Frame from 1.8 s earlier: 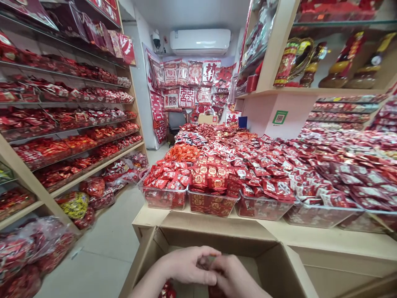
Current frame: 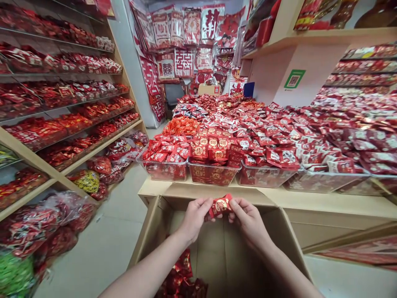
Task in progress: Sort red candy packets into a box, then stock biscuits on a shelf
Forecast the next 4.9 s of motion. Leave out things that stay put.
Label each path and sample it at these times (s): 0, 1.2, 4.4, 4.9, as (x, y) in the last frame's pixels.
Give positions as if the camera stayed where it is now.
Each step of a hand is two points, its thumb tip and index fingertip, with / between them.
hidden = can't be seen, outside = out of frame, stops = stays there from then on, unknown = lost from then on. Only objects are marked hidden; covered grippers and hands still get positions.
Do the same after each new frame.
red candy packet with gold print: hidden hidden (205, 242) (212, 210)
red candy packet with gold print: hidden hidden (199, 248) (214, 229)
left hand: (214, 200)/(219, 205) (217, 208)/(216, 197) (205, 242)/(206, 240) (212, 205)/(217, 203)
right hand: (231, 202)/(229, 207) (225, 208)/(222, 209) unknown

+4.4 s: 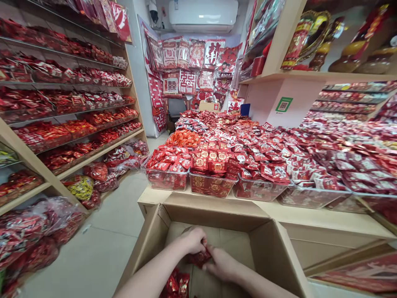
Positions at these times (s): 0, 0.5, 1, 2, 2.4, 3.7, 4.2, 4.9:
red candy packet with gold print: (203, 252) (213, 217) (217, 214) (219, 217) (219, 218) (234, 167) (234, 151) (230, 153)
red candy packet with gold print: (197, 259) (214, 235) (211, 235) (205, 247) (199, 239) (202, 243) (202, 247) (203, 247)
left hand: (203, 253)/(204, 251) (213, 212)/(217, 211) (214, 209)/(221, 213) (222, 219)/(223, 222) (216, 214)/(216, 215) (214, 211)/(216, 216) (216, 216)/(216, 221) (216, 217)/(217, 222)

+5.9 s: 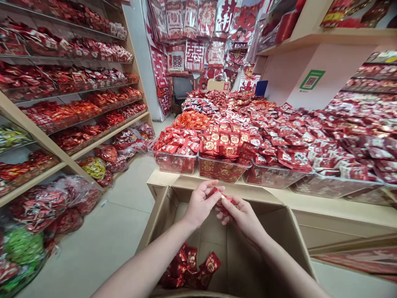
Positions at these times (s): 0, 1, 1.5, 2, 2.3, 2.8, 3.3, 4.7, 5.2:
red candy packet with gold print: (221, 199) (222, 199) (219, 202) (196, 157) (190, 132) (200, 136) (201, 136) hidden hidden
left hand: (220, 193)/(218, 183) (220, 191)/(222, 194) (225, 200)/(222, 184) (200, 153)/(195, 152) (193, 131)/(186, 126) (203, 139)/(200, 129) (201, 140)/(202, 133) (216, 145)/(209, 129) (216, 142)/(209, 127)
right hand: (224, 200)/(220, 202) (230, 201)/(225, 201) (228, 204)/(225, 207) (225, 206)/(221, 212) (220, 212)/(220, 222) (219, 215)/(218, 224) (218, 216)/(218, 224) stops

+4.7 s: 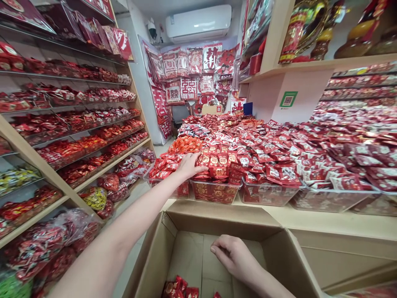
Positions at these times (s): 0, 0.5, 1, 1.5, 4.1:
red candy packet with gold print: (216, 295) (216, 295) (216, 295) hidden (205, 277)
left hand: (208, 168)/(201, 153) (208, 165)/(201, 151) (198, 163)/(198, 156) (204, 135)/(203, 134) (211, 265)/(215, 254)
right hand: (214, 247)/(214, 256) (215, 248)/(214, 256) (215, 252)/(214, 260) (215, 253)/(213, 259) (208, 275)/(208, 285)

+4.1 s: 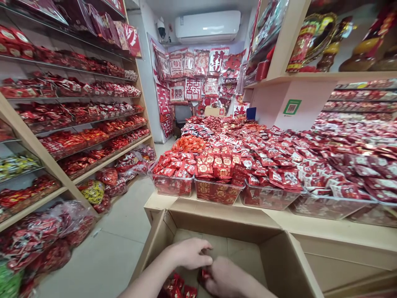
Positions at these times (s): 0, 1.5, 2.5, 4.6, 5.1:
red candy packet with gold print: (205, 273) (220, 211) (213, 156) hidden hidden
left hand: (211, 262)/(215, 252) (221, 211)/(213, 196) (215, 161)/(214, 158) (234, 178)/(233, 183) unknown
right hand: (208, 272)/(207, 282) (238, 222)/(232, 210) (218, 231)/(220, 242) unknown

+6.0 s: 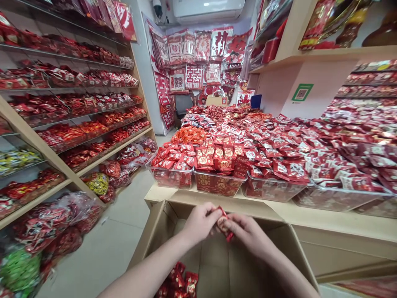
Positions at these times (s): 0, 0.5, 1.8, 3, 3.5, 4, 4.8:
red candy packet with gold print: (225, 224) (223, 217) (216, 141) hidden hidden hidden hidden
red candy packet with gold print: hidden hidden hidden hidden outside outside (223, 271)
left hand: (222, 212)/(220, 220) (224, 207)/(225, 213) (223, 144)/(216, 142) unknown
right hand: (226, 223)/(223, 229) (231, 217)/(228, 223) (218, 233)/(218, 241) (230, 275)/(221, 270) (212, 231)/(209, 224) (220, 236)/(214, 233) (272, 204)/(280, 222)

